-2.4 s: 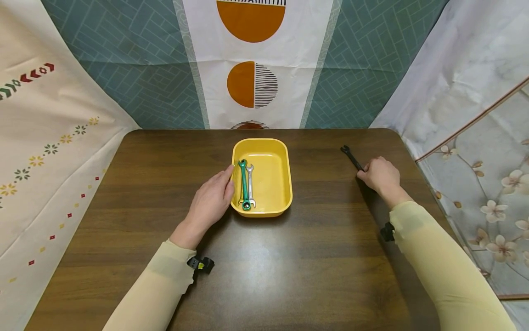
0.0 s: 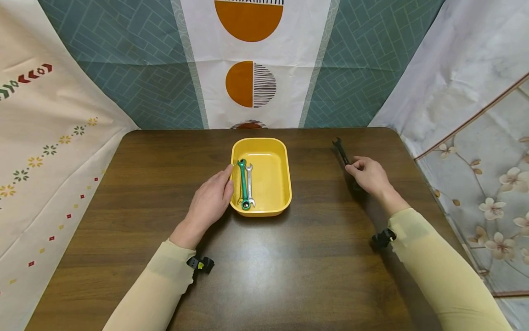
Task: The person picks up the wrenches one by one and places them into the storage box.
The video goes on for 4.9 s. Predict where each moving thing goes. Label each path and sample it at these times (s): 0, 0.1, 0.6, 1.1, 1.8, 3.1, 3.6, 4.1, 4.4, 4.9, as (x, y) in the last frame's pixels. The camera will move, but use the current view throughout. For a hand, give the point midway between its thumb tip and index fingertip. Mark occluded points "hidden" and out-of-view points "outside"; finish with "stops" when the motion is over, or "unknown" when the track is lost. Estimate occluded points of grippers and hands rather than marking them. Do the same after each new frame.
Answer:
black combination wrench: (345, 160) (344, 160) (336, 160) (330, 158) (322, 158) (302, 158) (292, 157) (281, 160) (278, 161) (271, 161)
right hand: (346, 170) (344, 169) (335, 166) (329, 165) (318, 163) (300, 166) (291, 167) (280, 169) (275, 168) (269, 170)

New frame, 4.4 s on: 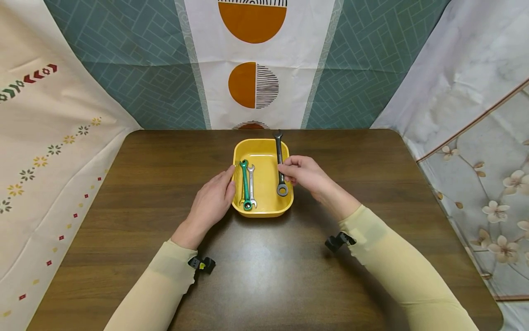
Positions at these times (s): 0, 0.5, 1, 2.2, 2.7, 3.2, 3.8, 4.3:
black combination wrench: (280, 162) (273, 162) (265, 164) (249, 176) (247, 180) stops
right hand: (278, 169) (271, 171) (262, 173) (248, 185) (246, 189) (246, 192) (245, 191) (249, 182)

